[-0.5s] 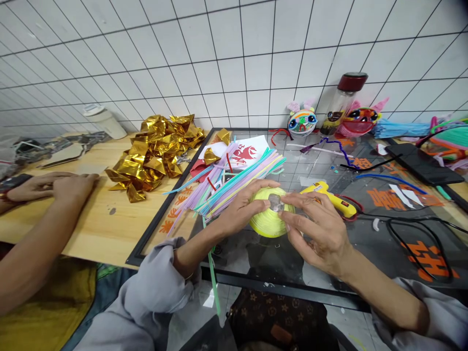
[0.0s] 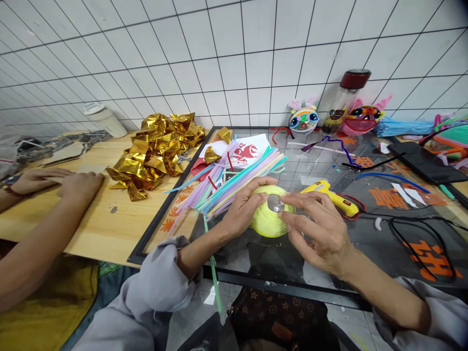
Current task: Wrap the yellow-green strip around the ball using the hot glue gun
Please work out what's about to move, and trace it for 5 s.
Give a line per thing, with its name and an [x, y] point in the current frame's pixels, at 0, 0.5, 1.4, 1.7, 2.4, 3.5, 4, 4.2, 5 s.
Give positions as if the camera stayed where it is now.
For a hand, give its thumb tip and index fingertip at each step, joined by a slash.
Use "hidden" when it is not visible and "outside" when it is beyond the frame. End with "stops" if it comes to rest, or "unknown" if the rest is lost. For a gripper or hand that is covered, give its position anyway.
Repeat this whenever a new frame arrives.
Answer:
left hand: [266, 197]/[275, 184] [267, 195]/[271, 194] [284, 238]/[275, 195] [283, 239]/[277, 195] [277, 218]/[274, 195] [278, 220]/[276, 197] [271, 206]/[276, 198] [271, 204]/[276, 198] [269, 196]/[273, 196]
right hand: [291, 223]/[280, 220] [288, 221]/[283, 219] [286, 219]/[282, 214] [286, 221]/[283, 214] [289, 217]/[284, 216] [296, 206]/[291, 207] [294, 210]/[286, 211] [296, 212]/[282, 211] [296, 215]/[278, 218]

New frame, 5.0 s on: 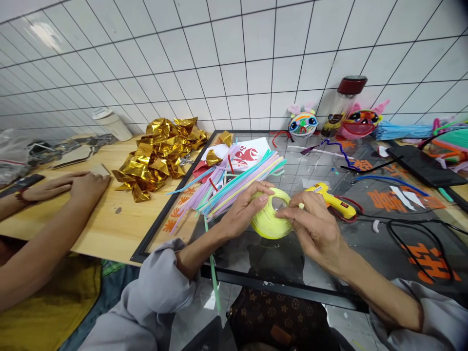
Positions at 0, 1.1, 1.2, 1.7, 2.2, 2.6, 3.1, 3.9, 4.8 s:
yellow-green pipe-cleaner-wrapped ball: [273, 214] [274, 214] [274, 214] [276, 214] [274, 211] [269, 203] [266, 200] [271, 201] [271, 202]
yellow hot glue gun: [330, 199] [330, 199] [330, 199] [330, 199] [330, 199] [330, 199] [314, 196] [312, 176] [310, 175]
left hand: [267, 198]/[272, 198] [282, 238]/[282, 202] [283, 240]/[282, 202] [283, 235]/[284, 202] [281, 228]/[281, 195] [274, 212]/[266, 185] [271, 205]/[262, 181] [279, 209]/[269, 181] [279, 212]/[269, 182]
right hand: [293, 216]/[276, 218] [291, 214]/[285, 217] [292, 214]/[285, 215] [298, 212]/[292, 208] [300, 208]/[293, 192] [322, 175]/[321, 155] [313, 207]/[326, 203] [306, 188]/[322, 182] [303, 188]/[319, 181]

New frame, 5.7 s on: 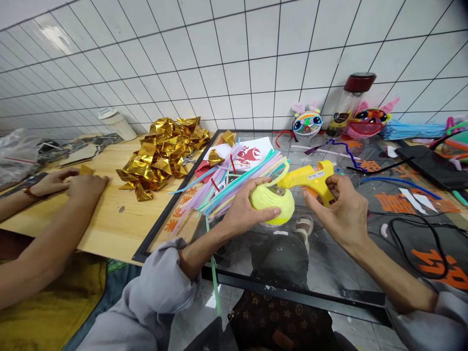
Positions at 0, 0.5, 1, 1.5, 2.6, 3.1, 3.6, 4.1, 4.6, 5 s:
yellow hot glue gun: [311, 177] [313, 177] [315, 176] [317, 176] [320, 177] stops
left hand: [281, 211]/[271, 182] [281, 213]/[271, 182] [280, 214]/[273, 183] [280, 216]/[275, 183] [279, 217]/[276, 183] [279, 217]/[277, 183] [279, 217]/[276, 183] [279, 220]/[278, 184] [275, 221]/[277, 185] [276, 223]/[278, 186]
right hand: [304, 191]/[319, 185] [306, 189]/[321, 185] [311, 190]/[323, 185] [314, 188]/[325, 184] [320, 190]/[331, 188] [318, 190]/[330, 186] [318, 189]/[327, 186] [317, 189]/[328, 187] [320, 193]/[331, 190] [319, 192]/[331, 190]

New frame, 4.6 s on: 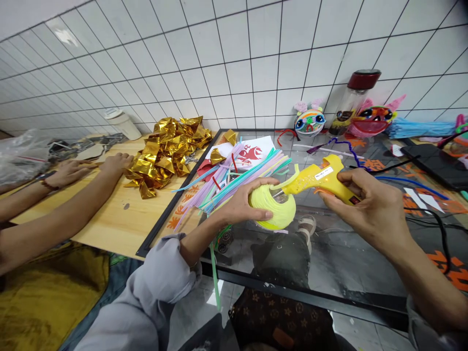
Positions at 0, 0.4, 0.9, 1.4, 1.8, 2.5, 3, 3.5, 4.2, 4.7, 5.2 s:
yellow hot glue gun: [321, 176] [322, 175] [323, 174] [321, 176] [321, 178] [325, 198] [331, 199] [343, 202] stops
left hand: [275, 219]/[278, 184] [276, 221]/[279, 184] [277, 222]/[280, 184] [275, 221]/[280, 185] [273, 223]/[280, 186] [272, 225]/[280, 190] [273, 232]/[285, 194] [271, 239]/[289, 201] [275, 235]/[290, 199] [279, 231]/[290, 200] [286, 217]/[292, 202]
right hand: [321, 192]/[333, 189] [320, 190]/[332, 188] [321, 188]/[331, 186] [318, 190]/[332, 188] [320, 192]/[333, 189] [325, 206]/[333, 204] [298, 205]/[288, 203] [299, 208]/[286, 214] [295, 213]/[283, 218] stops

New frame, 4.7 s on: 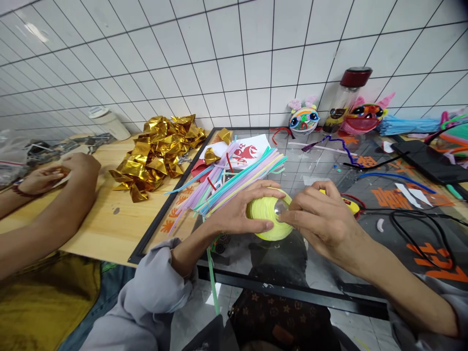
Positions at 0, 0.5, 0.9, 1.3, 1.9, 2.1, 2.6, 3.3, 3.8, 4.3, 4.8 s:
left hand: [276, 230]/[287, 199] [283, 216]/[289, 201] [281, 215]/[288, 201] [280, 215]/[280, 203] [278, 213]/[277, 207] [280, 214]/[278, 206] [278, 210]/[278, 207] [269, 205]/[274, 203] [274, 206]/[274, 204] [277, 207]/[275, 203] [277, 209]/[276, 204]
right hand: [294, 214]/[282, 221] [294, 214]/[279, 222] [295, 215]/[284, 225] [295, 215]/[288, 226] [295, 215]/[287, 226] [295, 213]/[287, 226] [293, 213]/[285, 224] [289, 215]/[285, 221] [289, 215]/[286, 223] [287, 216]/[291, 230] [288, 217]/[293, 238]

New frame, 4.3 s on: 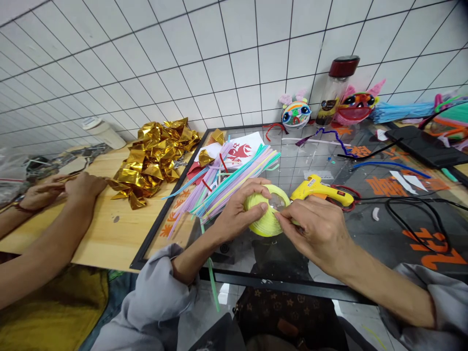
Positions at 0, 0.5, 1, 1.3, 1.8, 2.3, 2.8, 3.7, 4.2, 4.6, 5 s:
left hand: [270, 204]/[269, 200] [270, 205]/[270, 201] [271, 204]/[269, 200] [272, 205]/[270, 201] [270, 205]/[270, 201] [271, 205]/[269, 201] [267, 204]/[268, 200] [277, 210]/[270, 199] [278, 213]/[270, 199] [276, 213]/[271, 199] [271, 215]/[271, 198]
right hand: [279, 212]/[285, 226] [280, 213]/[287, 233] [277, 215]/[285, 236] [280, 215]/[286, 234] [280, 215]/[286, 236] [278, 216]/[284, 235] [277, 215]/[286, 233] [276, 214]/[286, 230] [272, 218]/[282, 227] [296, 204]/[274, 205] [292, 201]/[267, 205]

